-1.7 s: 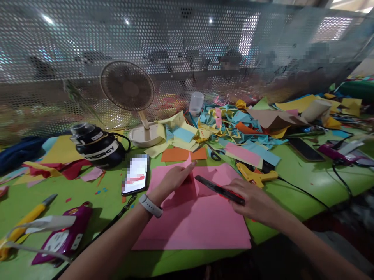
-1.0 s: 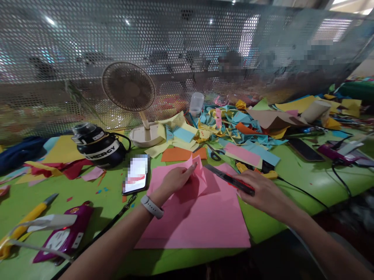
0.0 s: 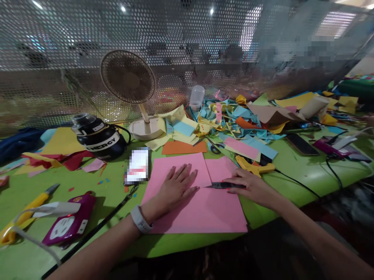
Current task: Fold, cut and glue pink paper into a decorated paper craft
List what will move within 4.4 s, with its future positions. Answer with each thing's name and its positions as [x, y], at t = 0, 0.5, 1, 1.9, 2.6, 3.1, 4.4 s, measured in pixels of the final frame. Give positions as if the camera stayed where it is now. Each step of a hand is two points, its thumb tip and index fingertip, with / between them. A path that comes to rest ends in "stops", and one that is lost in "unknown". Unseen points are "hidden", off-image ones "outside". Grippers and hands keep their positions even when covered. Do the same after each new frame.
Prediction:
red and black utility knife: [226, 185] [221, 186] [217, 186] [214, 186] [209, 186] [209, 186] [197, 192]
left hand: [196, 188]/[197, 172] [192, 185]/[197, 172] [194, 184]/[197, 171] [182, 184]/[183, 168] [184, 183]/[184, 169] [174, 182]/[176, 167] [177, 169]/[178, 159]
right hand: [227, 190]/[221, 182] [223, 191]/[217, 183] [221, 190]/[214, 181] [218, 190]/[212, 182] [213, 190]/[207, 181] [212, 190]/[207, 182] [203, 195]/[198, 187]

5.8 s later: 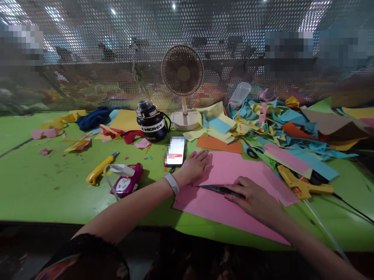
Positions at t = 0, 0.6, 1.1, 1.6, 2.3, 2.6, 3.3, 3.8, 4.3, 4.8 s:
red and black utility knife: [222, 190] [217, 190] [273, 157] [288, 151] [303, 157] stops
folded pink paper sheet: [221, 169] [221, 169] [221, 169] [221, 169] [221, 169] [221, 166] [224, 171] [226, 163] [224, 164] [222, 165]
left hand: [211, 165]/[211, 155] [210, 165]/[212, 155] [211, 166]/[212, 156] [225, 182]/[218, 156] [221, 178]/[216, 157] [224, 184]/[226, 167] [225, 190]/[228, 182] [221, 168]/[215, 178] [217, 172]/[213, 181] [213, 170]/[207, 179]
right hand: [228, 196]/[222, 188] [220, 196]/[215, 189] [275, 165]/[265, 157] [293, 148]/[293, 148] [227, 188]/[222, 170] [232, 180]/[225, 172] [242, 183]/[243, 187] [237, 184]/[233, 165] [242, 175]/[240, 170] [241, 175]/[239, 166]

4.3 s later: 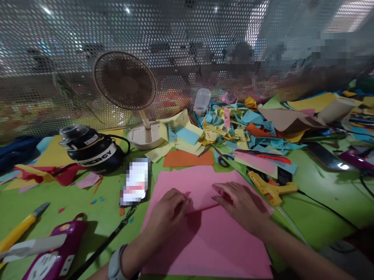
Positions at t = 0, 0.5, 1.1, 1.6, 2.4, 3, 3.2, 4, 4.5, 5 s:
folded pink paper sheet: [192, 191] [190, 191] [186, 193] [187, 193] [187, 190] [186, 190] [186, 190] [185, 193] [184, 196] [184, 196]
left hand: [187, 199]/[184, 211] [183, 197]/[178, 209] [182, 197]/[175, 209] [182, 195]/[175, 208] [182, 195]/[174, 207] [181, 195]/[175, 206] [181, 197]/[176, 206] [186, 206]/[197, 188] [192, 212]/[210, 205] [178, 215]/[199, 209]
right hand: [215, 195]/[213, 187] [213, 195]/[212, 182] [207, 227]/[200, 195] [209, 249]/[199, 202] [210, 255]/[199, 206] [211, 255]/[199, 204] [211, 254]/[199, 205] [211, 246]/[202, 205] [220, 239]/[215, 205] [221, 237]/[213, 205]

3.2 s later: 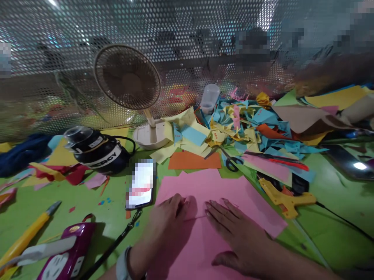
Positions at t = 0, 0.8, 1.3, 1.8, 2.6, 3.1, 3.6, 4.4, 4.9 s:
folded pink paper sheet: [192, 198] [191, 202] [190, 205] [190, 205] [190, 205] [190, 205] [190, 205] [194, 200] [190, 195]
left hand: [187, 202]/[181, 211] [191, 211]/[203, 194] [198, 219]/[217, 214] [184, 221]/[205, 218] [156, 226]/[183, 223] [153, 227]/[179, 223] [156, 206]/[177, 193] [170, 171]/[170, 171] [182, 185]/[185, 185]
right hand: [218, 267]/[206, 213] [218, 257]/[208, 215] [227, 250]/[223, 217] [228, 248]/[221, 217] [198, 257]/[194, 209] [233, 244]/[233, 206] [206, 207]/[211, 186] [208, 186]/[216, 189] [211, 182]/[217, 165]

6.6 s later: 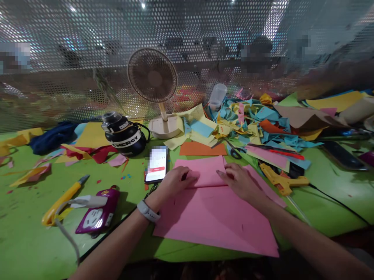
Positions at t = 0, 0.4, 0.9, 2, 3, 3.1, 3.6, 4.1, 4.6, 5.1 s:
left hand: [196, 176]/[185, 181] [196, 175]/[190, 165] [217, 221]/[221, 188] [191, 181]/[201, 171] [186, 183]/[197, 172] [185, 183]/[196, 172] [188, 197]/[209, 186] [212, 226]/[213, 184] [211, 229]/[214, 185] unknown
right hand: [218, 172]/[225, 182] [220, 178]/[224, 181] [221, 174]/[226, 182] [213, 205]/[211, 177] [213, 204]/[210, 178] [213, 204]/[211, 178] [213, 204]/[210, 177] [215, 209]/[212, 179] [211, 185]/[218, 188] [206, 191]/[216, 191]

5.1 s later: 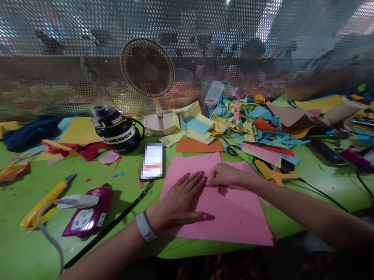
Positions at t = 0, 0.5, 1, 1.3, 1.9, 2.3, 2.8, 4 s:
red and black utility knife: [273, 150] [273, 150] [273, 150] [273, 150] [273, 150] [273, 150] [273, 150] [235, 169]
right hand: [204, 187]/[214, 187] [224, 186]/[237, 185] [209, 187]/[219, 186] [207, 187]/[221, 186] [208, 188]/[221, 187] [210, 188]/[223, 188] [259, 145]/[261, 145] [250, 175]/[240, 167]

